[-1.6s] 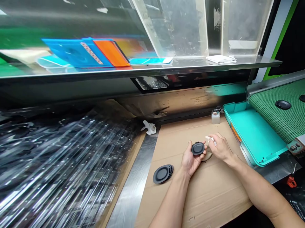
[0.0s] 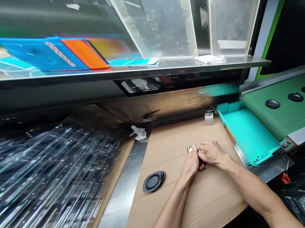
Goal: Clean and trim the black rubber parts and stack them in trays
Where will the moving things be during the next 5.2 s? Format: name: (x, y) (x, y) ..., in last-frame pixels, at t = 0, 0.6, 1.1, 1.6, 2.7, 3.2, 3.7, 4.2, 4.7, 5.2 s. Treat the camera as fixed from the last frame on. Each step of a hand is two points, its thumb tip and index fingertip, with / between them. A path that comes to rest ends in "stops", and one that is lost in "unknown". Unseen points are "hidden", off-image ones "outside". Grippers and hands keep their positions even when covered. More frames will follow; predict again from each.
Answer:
black round rubber part: (200, 159) (194, 153) (196, 151) (195, 151) (182, 180) (185, 179) (188, 176) (147, 186) hidden hidden
stack of black rubber parts: (154, 182) (154, 182) (154, 182) (154, 182) (154, 182) (154, 182) (154, 182) (154, 182) (162, 180) (192, 214)
left hand: (195, 144)/(204, 159) (189, 145)/(198, 146) (189, 144)/(200, 144) (189, 145)/(198, 143) (196, 179)/(168, 172) (193, 173)/(188, 168) (196, 176)/(188, 167) (155, 186)/(143, 168) (168, 182)/(167, 172) outside
right hand: (200, 149)/(201, 154) (199, 146)/(200, 147) (198, 149)/(197, 150) (196, 152)/(196, 154) (200, 151)/(199, 146) (200, 151)/(199, 146) (200, 152)/(199, 147) (199, 154)/(199, 149) (198, 155)/(198, 150) (245, 213)/(241, 208)

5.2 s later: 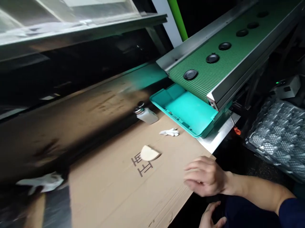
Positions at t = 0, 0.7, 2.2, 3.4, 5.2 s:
stack of black rubber parts: (164, 209) (220, 206) (215, 196) (210, 193) (215, 208)
orange air blow gun: (237, 131) (241, 134) (233, 208) (233, 209) (244, 129)
left hand: (228, 221)/(225, 203) (218, 197)/(219, 190) (208, 188)/(216, 187) (203, 192)/(208, 190) (210, 201)/(214, 194)
right hand: (185, 185)/(182, 183) (240, 135)/(239, 131) (236, 210)/(241, 206) (234, 211)/(239, 208) (240, 128)/(241, 124)

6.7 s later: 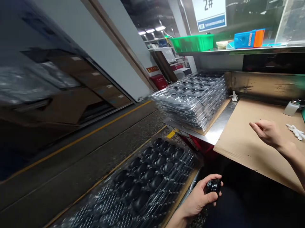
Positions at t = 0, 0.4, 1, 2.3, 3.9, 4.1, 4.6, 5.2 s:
stack of black rubber parts: (213, 187) (193, 182) (90, 197) (107, 206) hidden hidden hidden hidden
black round rubber part: outside outside outside outside outside outside outside (297, 115)
left hand: (217, 196)/(221, 178) (200, 190)/(201, 172) (111, 188)/(96, 191) (122, 203)/(110, 199) unknown
right hand: (252, 125)/(256, 132) (247, 131)/(251, 134) (248, 133)/(252, 133) (247, 133)/(251, 134) (266, 131)/(272, 127) (266, 130)/(268, 127) (264, 132)/(263, 129) (268, 131)/(268, 126)

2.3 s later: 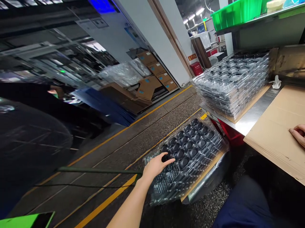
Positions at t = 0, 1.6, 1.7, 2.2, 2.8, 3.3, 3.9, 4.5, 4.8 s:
right hand: (289, 131)/(294, 134) outside outside outside outside outside outside outside outside

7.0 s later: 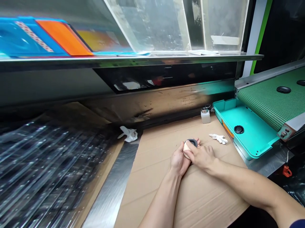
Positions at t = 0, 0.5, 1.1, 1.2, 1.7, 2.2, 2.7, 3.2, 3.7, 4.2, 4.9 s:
small white cloth: (219, 139) (207, 140) (189, 141) (188, 141) (191, 147) (191, 138) (194, 137) (195, 144) (195, 146) stops
cream half-round sponge: (187, 149) (193, 141) stops
black round rubber part: (192, 144) (178, 145) (187, 144) (188, 146) (190, 145) (187, 148) (187, 148) (190, 151) (191, 152) stops
left hand: (183, 142)/(192, 137) (169, 143)/(180, 136) (183, 141)/(189, 135) (185, 141)/(191, 136) (187, 142)/(193, 139) (181, 141)/(188, 140) (181, 142)/(194, 142) (183, 140)/(196, 146) (184, 139)/(197, 151) stops
right hand: (188, 145)/(190, 137) (209, 131)/(211, 129) (192, 144)/(188, 142) (190, 145)/(187, 144) (193, 145)/(193, 147) (193, 138)/(190, 136) (194, 137)/(193, 139) (191, 145)/(190, 146) (194, 145)/(195, 148) stops

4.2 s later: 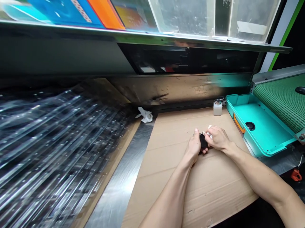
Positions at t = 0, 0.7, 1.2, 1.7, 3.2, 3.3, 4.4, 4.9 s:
small white cloth: (208, 135) (207, 136) (207, 136) (211, 128) (214, 123) (213, 123) (206, 137) (204, 134)
black round rubber part: (203, 142) (204, 143) (204, 142) (197, 139) (203, 136) (203, 136) (201, 133) (198, 134)
left hand: (198, 128)/(209, 141) (199, 129)/(209, 142) (198, 129)/(208, 142) (192, 131)/(206, 137) (214, 141)/(205, 128) (213, 141)/(204, 128) (197, 129)/(209, 127) (191, 130)/(202, 127)
right hand: (206, 134)/(206, 137) (205, 135)/(206, 138) (204, 136)/(205, 138) (209, 129)/(208, 133) (213, 122)/(212, 125) (213, 122)/(212, 125) (201, 135)/(198, 135) (204, 135)/(203, 135)

